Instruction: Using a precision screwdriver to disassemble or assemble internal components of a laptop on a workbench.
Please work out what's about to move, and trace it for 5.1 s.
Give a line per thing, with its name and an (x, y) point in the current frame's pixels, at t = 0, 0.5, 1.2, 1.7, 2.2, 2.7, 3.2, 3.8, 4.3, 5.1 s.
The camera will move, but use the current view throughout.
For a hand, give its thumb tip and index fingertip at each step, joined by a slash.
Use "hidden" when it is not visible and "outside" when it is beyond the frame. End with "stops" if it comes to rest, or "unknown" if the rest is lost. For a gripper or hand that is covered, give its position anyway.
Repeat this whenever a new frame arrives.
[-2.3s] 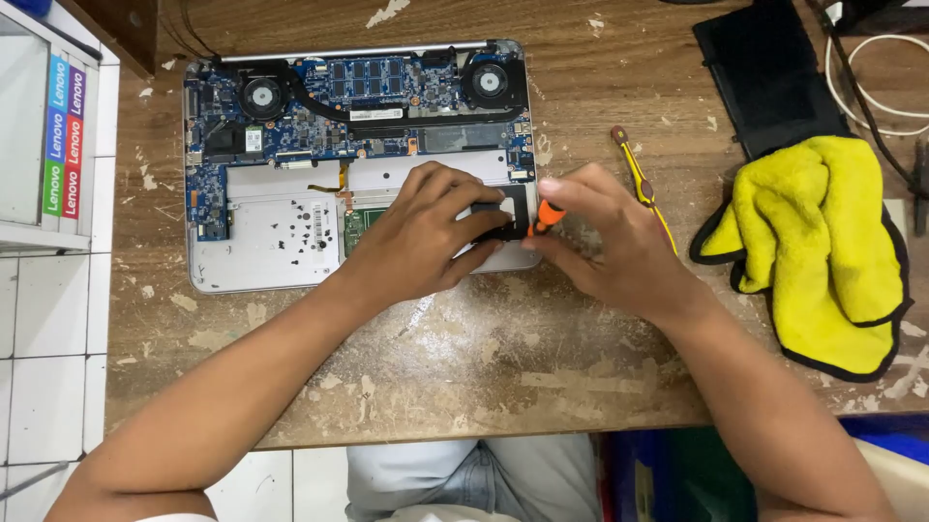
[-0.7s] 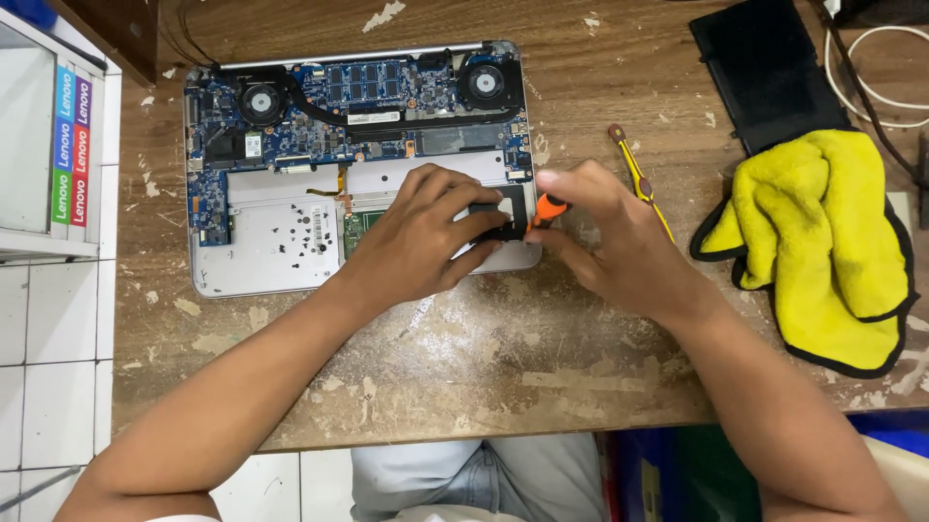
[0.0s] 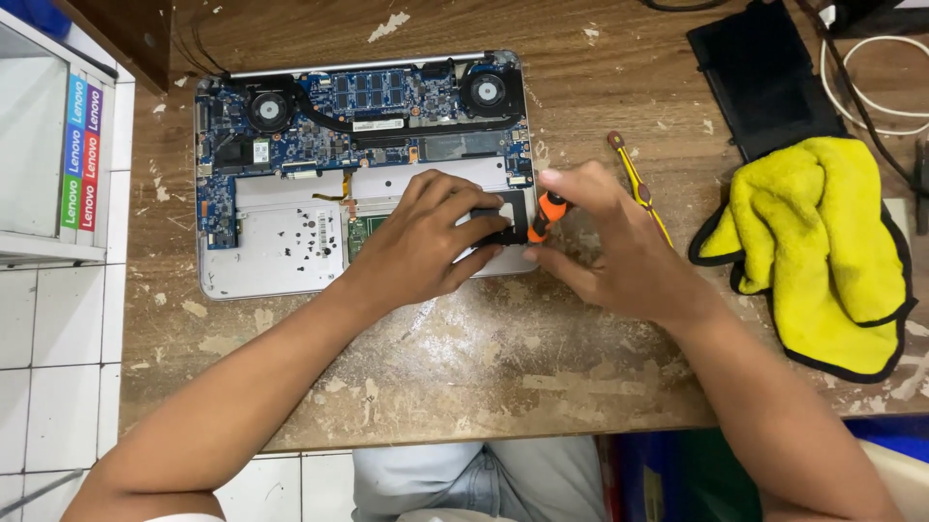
right hand: (535, 253)/(540, 174) (545, 229)/(554, 153) (539, 238)/(541, 175) (548, 229)/(550, 169) (554, 227)/(550, 168) (535, 239)/(542, 177) (543, 231)/(541, 170) (552, 239)/(538, 184) (537, 252)/(534, 177) (543, 234)/(542, 159)

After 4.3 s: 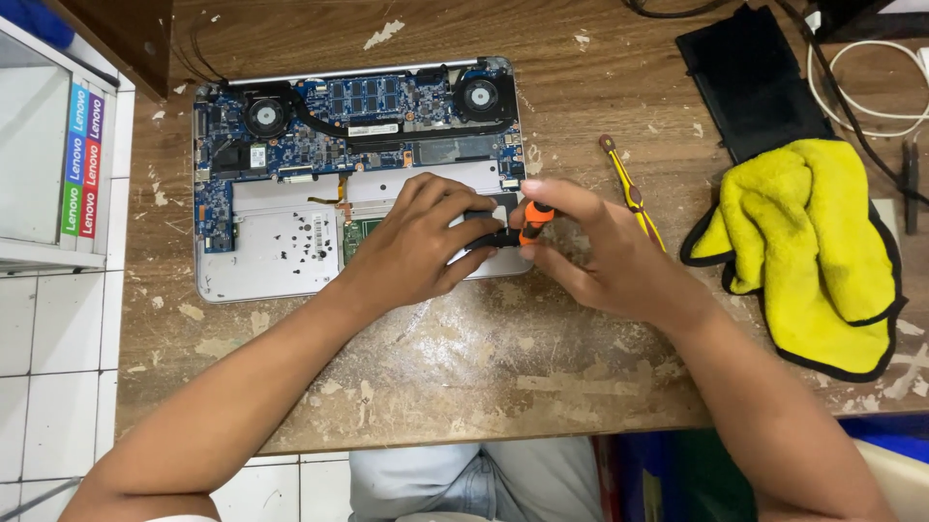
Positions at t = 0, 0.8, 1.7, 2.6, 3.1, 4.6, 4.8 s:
orange and black precision screwdriver: (534, 219) (543, 205) stops
left hand: (492, 249)/(495, 231) (495, 249)/(502, 220) (473, 234)/(492, 234) (473, 230)/(473, 213) (477, 223)/(488, 222) (474, 240)/(476, 241) (481, 245)/(489, 235)
right hand: (528, 253)/(522, 178) (533, 234)/(530, 160) (533, 235)/(540, 150) (535, 238)/(541, 149) (536, 238)/(540, 151) (529, 242)/(533, 156) (529, 238)/(532, 155)

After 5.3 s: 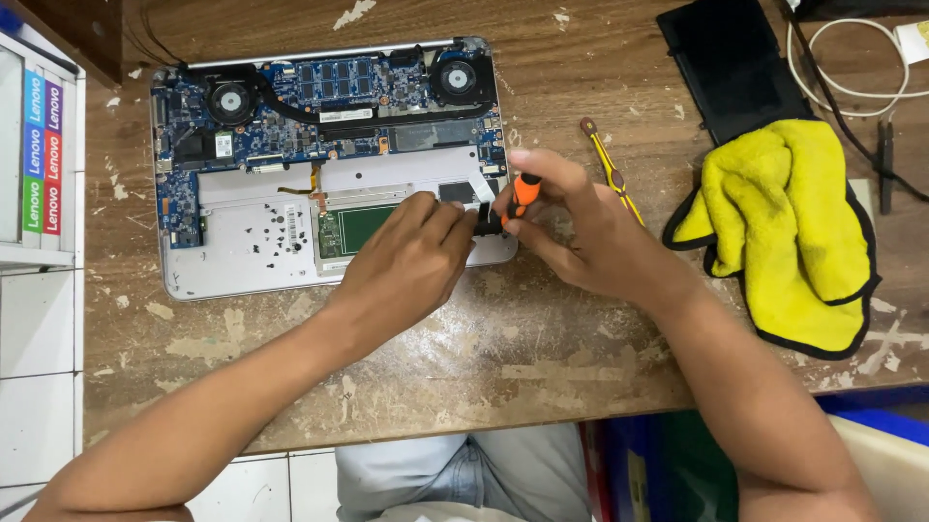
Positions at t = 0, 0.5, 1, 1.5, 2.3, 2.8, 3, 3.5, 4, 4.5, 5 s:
left hand: (464, 238)/(466, 225) (466, 256)/(476, 235) (480, 246)/(480, 212) (496, 267)/(484, 206) (499, 263)/(483, 216) (498, 266)/(487, 227) stops
right hand: (509, 225)/(507, 148) (515, 223)/(523, 133) (515, 222)/(522, 131) (513, 226)/(518, 144) (521, 225)/(509, 164) (511, 233)/(514, 169) (500, 229)/(503, 166) (506, 227)/(513, 162) (504, 225)/(506, 151) (499, 228)/(506, 153) (508, 217)/(517, 135)

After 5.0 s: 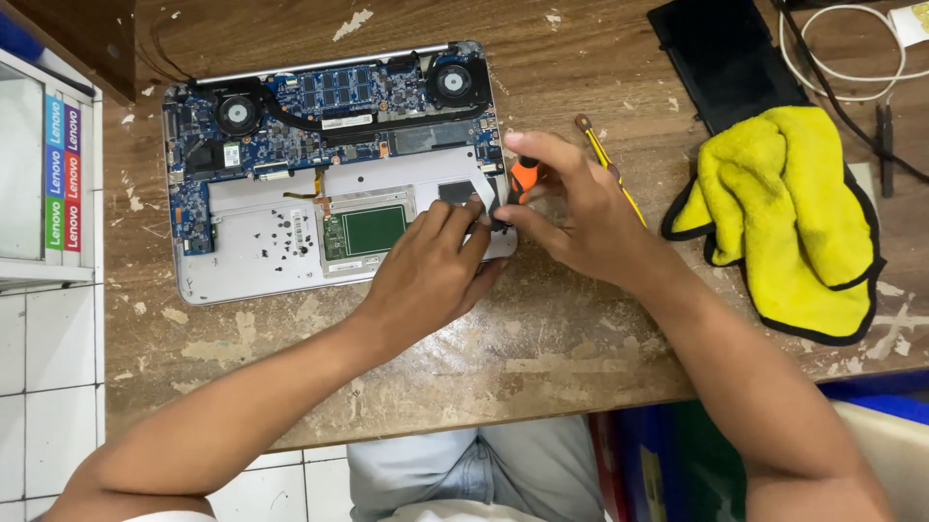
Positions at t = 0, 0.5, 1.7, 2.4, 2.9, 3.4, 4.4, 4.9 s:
orange and black precision screwdriver: (523, 177) (526, 177) (515, 192) (516, 195) (513, 197) (509, 203) (521, 190) (516, 196)
left hand: (497, 262)/(486, 224) (501, 258)/(479, 242) (499, 254)/(498, 229) (503, 294)/(514, 242) (501, 294)/(512, 241) (507, 279)/(484, 247) (520, 215)/(513, 155) (521, 223)/(515, 149)
right hand: (503, 211)/(507, 131) (503, 215)/(514, 124) (517, 217)/(502, 155) (518, 221)/(510, 168) (518, 222)/(504, 168) (519, 220)/(498, 176) (522, 209)/(507, 158) (520, 213)/(505, 165)

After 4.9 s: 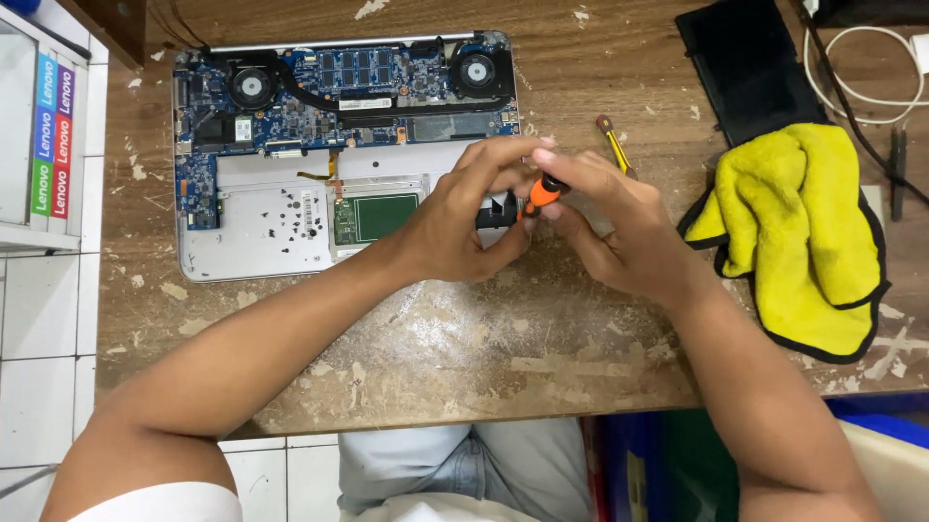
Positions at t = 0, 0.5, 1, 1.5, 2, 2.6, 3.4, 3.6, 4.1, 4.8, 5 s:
orange and black precision screwdriver: (541, 193) (547, 188) (564, 196) (532, 201) (532, 206) (537, 202) (540, 205) (539, 207) stops
left hand: (542, 221)/(545, 145) (534, 221)/(540, 149) (538, 220)/(554, 147) (530, 220)/(547, 172) (518, 234)/(561, 179) (531, 233)/(563, 172) (536, 237)/(572, 177) (537, 239)/(574, 182) (536, 242)/(575, 186) (540, 250)/(581, 198) (540, 243)/(579, 187)
right hand: (546, 211)/(536, 160) (547, 212)/(557, 134) (522, 214)/(533, 180) (531, 212)/(512, 201) (526, 223)/(526, 210) (524, 230)/(504, 217) (519, 231)/(533, 202) (526, 230)/(525, 211) (540, 228)/(530, 218) (536, 234)/(529, 224) (524, 235)/(534, 204)

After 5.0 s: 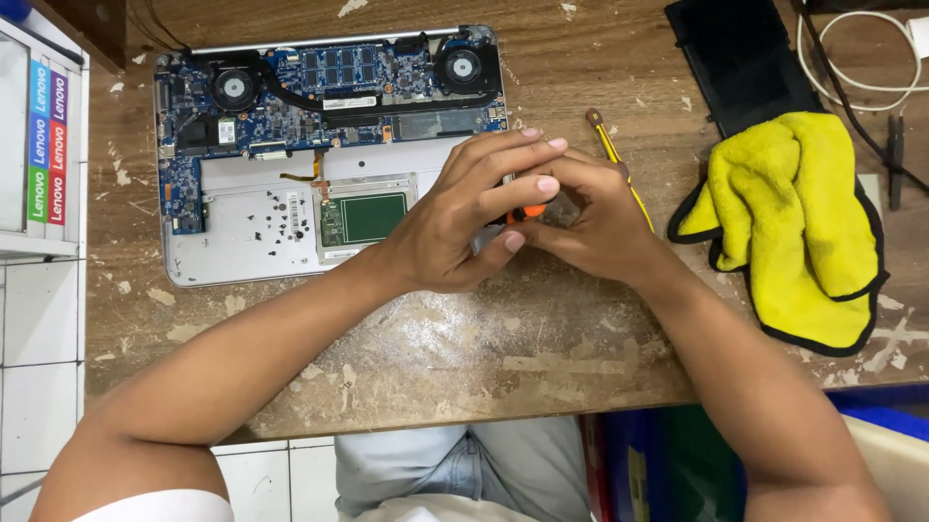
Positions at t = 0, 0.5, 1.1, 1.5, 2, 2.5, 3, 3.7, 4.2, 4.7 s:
orange and black precision screwdriver: (528, 210) (527, 214) (528, 199) (527, 196) (528, 200) (525, 195) (527, 193) (526, 173) (524, 177) (520, 177)
left hand: (524, 242)/(562, 184) (526, 247)/(563, 190) (525, 237)/(557, 171) (526, 236)/(554, 168) (526, 236)/(558, 173) (524, 233)/(551, 163) (522, 243)/(552, 168) (523, 188)/(533, 169) (522, 193)/(538, 151) (540, 216)/(526, 147)
right hand: (511, 234)/(521, 201) (504, 239)/(510, 217) (507, 225)/(520, 200) (509, 227)/(500, 192) (503, 230)/(510, 204) (502, 227)/(500, 205) (515, 229)/(509, 204) (504, 226)/(505, 190) (506, 216)/(506, 221) (505, 217)/(505, 212)

